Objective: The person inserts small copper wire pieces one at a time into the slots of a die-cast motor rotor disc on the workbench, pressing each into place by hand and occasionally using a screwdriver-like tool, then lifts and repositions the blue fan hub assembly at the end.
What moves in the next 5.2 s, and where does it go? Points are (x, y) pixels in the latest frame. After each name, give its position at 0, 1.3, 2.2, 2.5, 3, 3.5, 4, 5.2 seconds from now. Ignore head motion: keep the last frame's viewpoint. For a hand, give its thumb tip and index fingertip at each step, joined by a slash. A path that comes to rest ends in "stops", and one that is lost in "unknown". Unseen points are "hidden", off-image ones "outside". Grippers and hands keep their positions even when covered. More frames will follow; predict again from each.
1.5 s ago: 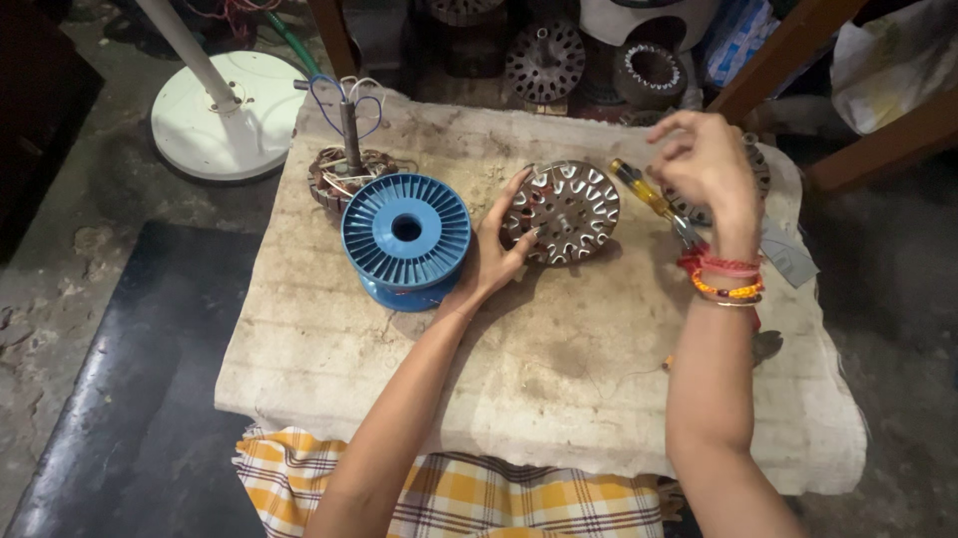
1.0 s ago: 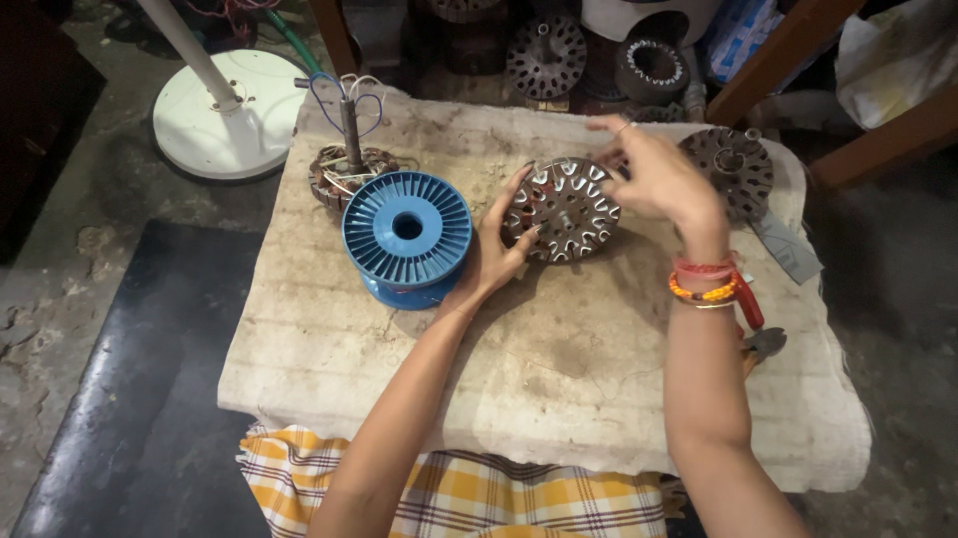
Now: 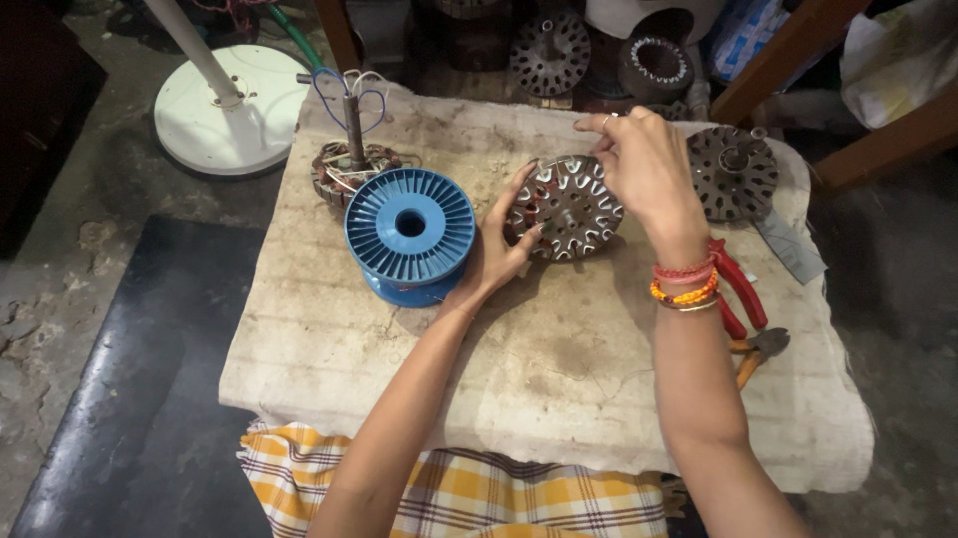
left hand: (543, 233)/(531, 163) (541, 231)/(528, 164) (540, 232)/(528, 165) (544, 233)/(530, 164) (546, 236)/(526, 160) (544, 249)/(526, 161) (529, 220)/(510, 156) (547, 246)/(527, 167)
right hand: (612, 152)/(582, 121) (555, 128)/(553, 100) (633, 187)/(623, 132) (613, 182)/(610, 128) (605, 133)/(594, 106) (573, 120)/(576, 86) (642, 109)/(654, 79) (682, 163)/(668, 137)

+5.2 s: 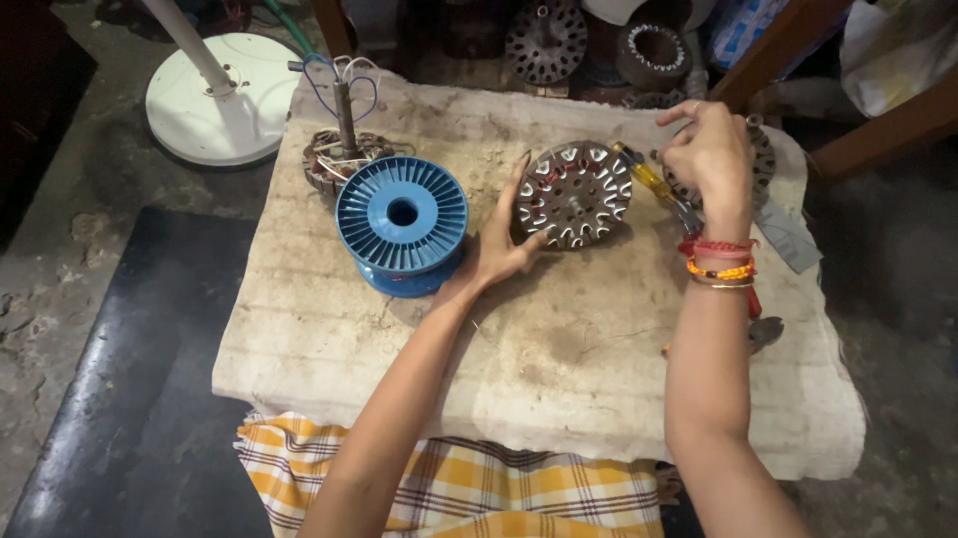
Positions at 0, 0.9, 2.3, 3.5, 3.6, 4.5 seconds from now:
blue spool of copper wire: (403, 226) (403, 226) (453, 160) (433, 182) (436, 192) (434, 193)
left hand: (544, 236)/(523, 156) (485, 331)/(467, 278) (463, 158)/(458, 140) (445, 192)/(427, 169) (467, 211)/(427, 179) (417, 196)/(444, 182)
right hand: (680, 152)/(666, 126) (451, 275)/(480, 143) (518, 243)/(557, 182) (517, 258)/(534, 224) (531, 245)/(544, 215) (513, 246)/(533, 228)

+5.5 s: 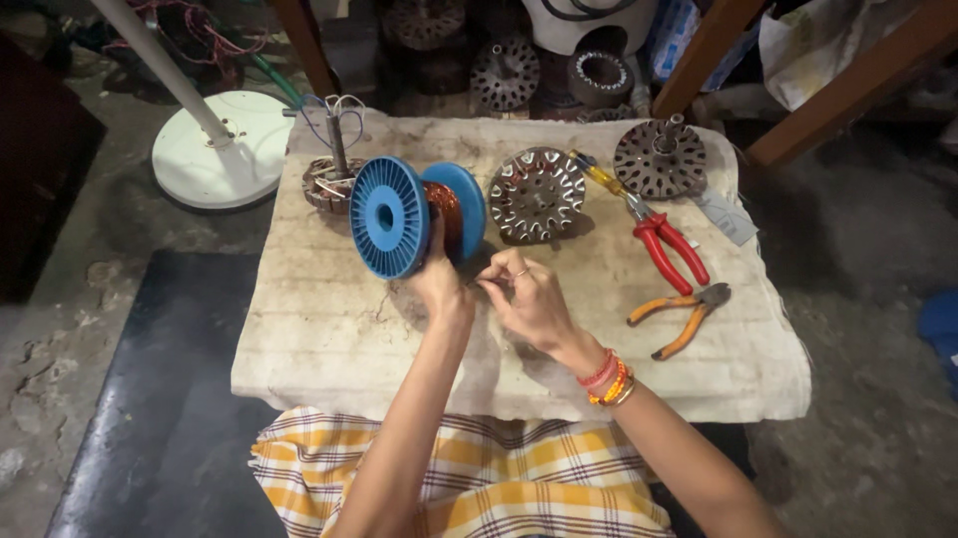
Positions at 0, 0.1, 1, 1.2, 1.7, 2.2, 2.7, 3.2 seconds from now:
blue spool of copper wire: (416, 217) (418, 215) (452, 255) (447, 265) (437, 254) (444, 240) (473, 260) (416, 212)
left hand: (441, 221)/(419, 214) (428, 217)/(410, 210) (474, 271)/(438, 237) (469, 283)/(435, 251) (461, 275)/(429, 248) (472, 251)/(428, 226) (446, 260)/(463, 248) (426, 230)/(407, 207)
right hand: (483, 282)/(493, 266) (484, 286)/(494, 269) (551, 225)/(558, 202) (663, 123)/(668, 95) (657, 231)/(637, 130) (493, 300)/(491, 202) (521, 231)/(527, 182) (488, 292)/(502, 249)

